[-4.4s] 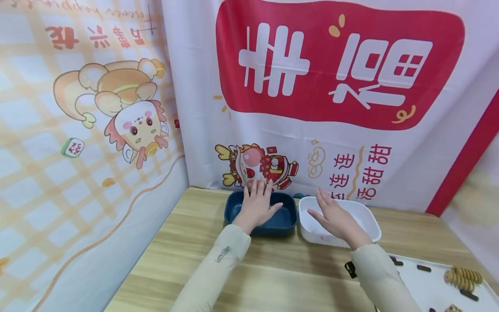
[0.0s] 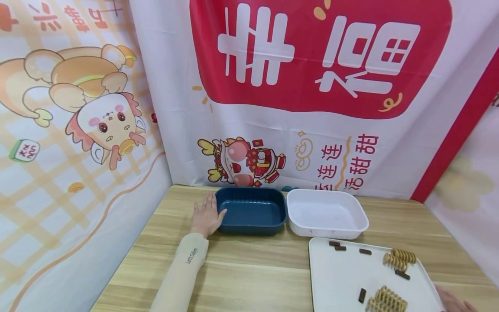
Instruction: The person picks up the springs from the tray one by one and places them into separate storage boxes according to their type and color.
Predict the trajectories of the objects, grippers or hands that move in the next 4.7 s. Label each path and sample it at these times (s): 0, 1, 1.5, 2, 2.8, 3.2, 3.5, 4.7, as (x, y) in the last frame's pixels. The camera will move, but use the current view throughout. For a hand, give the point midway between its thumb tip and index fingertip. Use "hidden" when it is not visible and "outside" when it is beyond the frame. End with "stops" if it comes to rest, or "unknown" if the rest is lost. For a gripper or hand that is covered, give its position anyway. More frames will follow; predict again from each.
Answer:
white tray: (373, 281) (347, 278) (334, 277) (322, 276) (309, 278) (300, 277) stops
large gold spring: (395, 262) (395, 262) (395, 262) (395, 262) (395, 262) (395, 262) (395, 262) (321, 253)
right hand: (426, 300) (398, 296) unknown

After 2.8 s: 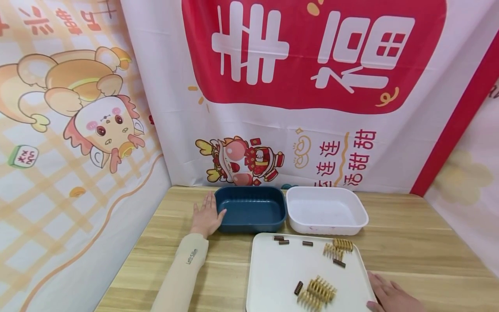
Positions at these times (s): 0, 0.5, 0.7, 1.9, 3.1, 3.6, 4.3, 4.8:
white tray: (310, 275) (300, 274) stops
large gold spring: (333, 252) (333, 252) (333, 252) (320, 250) (316, 251) (313, 250) (307, 247) (304, 235)
right hand: (363, 287) (351, 282) (351, 275) (320, 252) (319, 255) (312, 252) (304, 247) (303, 233)

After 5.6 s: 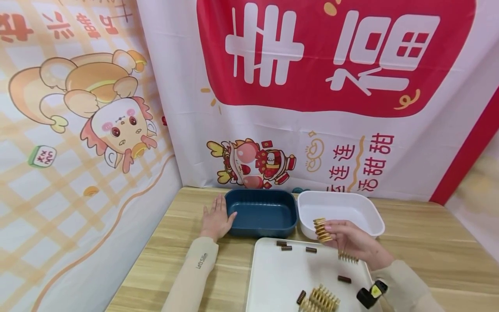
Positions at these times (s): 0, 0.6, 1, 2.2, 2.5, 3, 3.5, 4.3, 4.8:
large gold spring: (322, 231) (324, 219) (320, 208) (316, 221) (316, 220) (309, 219) stops
right hand: (320, 226) (321, 215) (317, 205) (312, 218) (313, 218) (317, 213) (326, 221) (338, 250) (341, 254)

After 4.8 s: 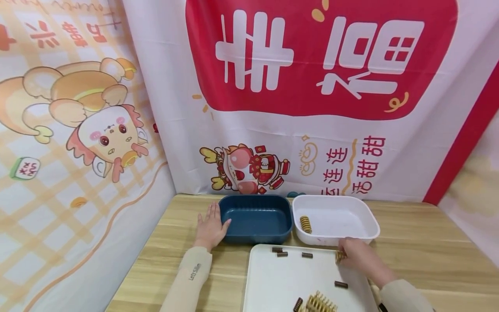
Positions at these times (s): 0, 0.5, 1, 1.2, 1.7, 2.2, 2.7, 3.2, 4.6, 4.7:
large gold spring: (341, 257) (341, 255) (340, 255) (340, 255) (339, 256) (338, 255) (332, 260) (317, 262) (321, 222) (321, 220)
right hand: (337, 259) (335, 260) (335, 260) (336, 260) (335, 260) (331, 260) (323, 261) (306, 259) (314, 215) (315, 214)

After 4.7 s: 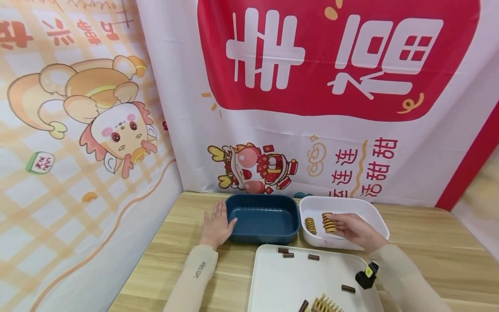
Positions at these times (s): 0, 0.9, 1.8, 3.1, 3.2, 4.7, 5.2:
large gold spring: (329, 223) (324, 225) (325, 227) (319, 226) stops
large gold spring: (328, 306) (328, 306) (328, 306) (328, 306) (328, 306) (324, 299) (326, 295)
right hand: (322, 216) (318, 220) (323, 223) (320, 247) (319, 251) (320, 299) (323, 301)

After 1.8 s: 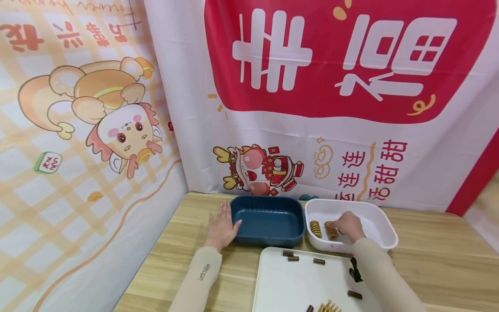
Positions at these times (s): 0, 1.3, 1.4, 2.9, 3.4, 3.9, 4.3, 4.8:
large gold spring: (331, 308) (331, 308) (331, 308) (330, 305) (332, 301) (335, 302) (334, 302) (329, 293)
right hand: (329, 226) (326, 251) (325, 255) (326, 304) (329, 307) (335, 305) (332, 305) (327, 296)

